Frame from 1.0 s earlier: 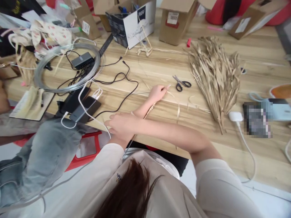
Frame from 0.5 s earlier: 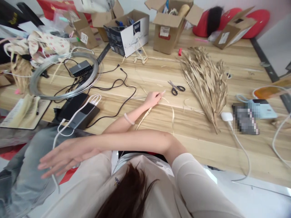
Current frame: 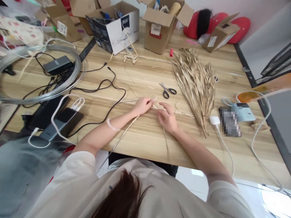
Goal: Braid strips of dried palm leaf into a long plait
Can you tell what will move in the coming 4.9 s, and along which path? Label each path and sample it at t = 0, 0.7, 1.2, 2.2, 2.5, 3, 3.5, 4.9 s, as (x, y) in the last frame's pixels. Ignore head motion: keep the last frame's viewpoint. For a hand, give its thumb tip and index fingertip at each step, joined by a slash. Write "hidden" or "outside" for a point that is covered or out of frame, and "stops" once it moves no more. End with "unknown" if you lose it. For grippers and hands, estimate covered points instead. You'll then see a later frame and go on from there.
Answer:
left hand: (156, 100)/(151, 108) (157, 103)/(151, 109) (157, 104)/(152, 109) (157, 105)/(153, 110) (156, 101)/(152, 109) (155, 96)/(151, 101) (152, 91)/(149, 99) (155, 96)/(152, 101)
right hand: (160, 113)/(156, 112) (160, 114)/(156, 113) (160, 114)/(155, 114) (159, 115)/(155, 115) (161, 112)/(157, 112) (165, 106)/(165, 104) (168, 96)/(170, 100) (158, 100)/(160, 100)

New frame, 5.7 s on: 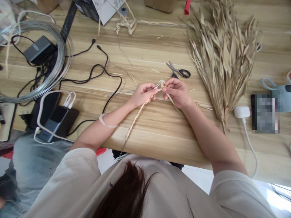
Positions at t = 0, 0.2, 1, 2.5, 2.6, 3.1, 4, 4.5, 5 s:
braided palm leaf plait: (144, 105) (144, 105) (143, 105) (138, 106) (138, 107) (136, 108) (139, 112) (140, 113) (140, 114)
left hand: (161, 89)/(159, 92) (162, 90)/(160, 92) (162, 92)/(159, 92) (158, 86)/(158, 85) (157, 84)/(156, 86) (153, 83)/(153, 85) (157, 88)/(157, 88) stops
right hand: (163, 89)/(166, 86) (162, 91)/(167, 87) (162, 93)/(164, 90) (158, 92)/(158, 91) (157, 94)/(158, 94) (158, 99)/(159, 98) (156, 92)/(159, 95) (159, 91)/(157, 90) (160, 95)/(154, 91)

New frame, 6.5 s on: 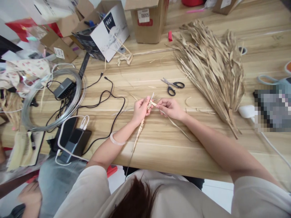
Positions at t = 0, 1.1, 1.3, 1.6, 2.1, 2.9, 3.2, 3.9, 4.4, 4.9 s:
left hand: (151, 95)/(153, 102) (156, 100)/(154, 107) (156, 101)/(154, 107) (156, 100)/(155, 105) (159, 103)/(156, 106) (156, 100)/(153, 103) (157, 100)/(154, 104) (157, 101)/(155, 105) (159, 101)/(157, 104) (159, 103)/(157, 106)
right hand: (155, 106)/(157, 109) (158, 108)/(153, 107) (157, 107)/(155, 109) (156, 105)/(157, 107) (157, 104)/(160, 106) (165, 97)/(165, 95) (164, 97)/(165, 95) (164, 97)/(165, 96) (164, 98)/(164, 97) (164, 100)/(165, 98)

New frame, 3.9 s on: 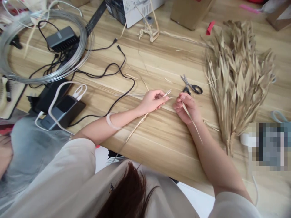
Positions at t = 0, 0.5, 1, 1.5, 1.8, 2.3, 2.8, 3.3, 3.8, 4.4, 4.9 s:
braided palm leaf plait: (145, 116) (148, 117) (147, 118) (146, 117) (147, 117) (148, 115) (149, 115) (151, 116) (152, 117) (153, 118) (151, 116)
left hand: (170, 98)/(166, 101) (172, 98)/(167, 101) (172, 100)/(167, 103) (173, 99)/(166, 102) (174, 102)/(166, 101) (170, 95)/(164, 96) (171, 97)/(165, 98) (175, 104)/(168, 104) (175, 107)/(170, 106) (175, 111)/(169, 110) (173, 103)/(169, 103)
right hand: (180, 96)/(181, 96) (180, 97)/(181, 96) (179, 99)/(180, 97) (179, 98)/(180, 97) (179, 97)/(181, 97) (179, 96)/(175, 101) (174, 103)/(171, 103) (177, 100)/(179, 102) (172, 100)/(177, 103) (170, 103)/(180, 102) (173, 101)/(179, 100)

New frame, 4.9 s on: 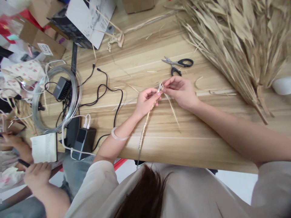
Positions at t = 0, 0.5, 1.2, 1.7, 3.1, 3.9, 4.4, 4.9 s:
left hand: (163, 92)/(161, 95) (164, 93)/(162, 94) (160, 90)/(158, 92) (160, 90)/(158, 92) (161, 92)/(160, 96) (162, 95)/(160, 100) (164, 97)/(161, 103) (164, 97)/(162, 103)
right hand: (161, 91)/(167, 87) (163, 87)/(171, 85) (164, 84)/(166, 86) (163, 87)/(167, 91) (163, 89)/(167, 93) (160, 90)/(168, 92) (162, 94)/(165, 95) (163, 93)/(166, 94)

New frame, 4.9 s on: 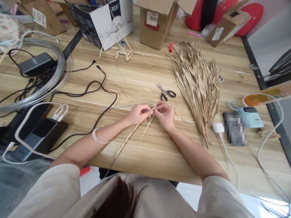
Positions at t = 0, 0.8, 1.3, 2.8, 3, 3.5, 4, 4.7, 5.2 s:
braided palm leaf plait: (136, 127) (135, 125) (134, 124) (131, 128) stops
left hand: (155, 113)/(151, 117) (153, 111)/(155, 104) (152, 109)/(153, 103) (148, 108)/(150, 103) (148, 107)/(149, 102) (149, 106)/(149, 103) (150, 105)/(149, 105) (149, 106)/(148, 108) (149, 103)/(147, 108)
right hand: (153, 109)/(155, 111) (154, 109)/(153, 109) (155, 109)/(151, 108) (149, 111)/(152, 117) (148, 112)/(151, 118) (149, 112)/(152, 118) (151, 112)/(151, 117) (150, 114)/(147, 117) (151, 114)/(153, 120)

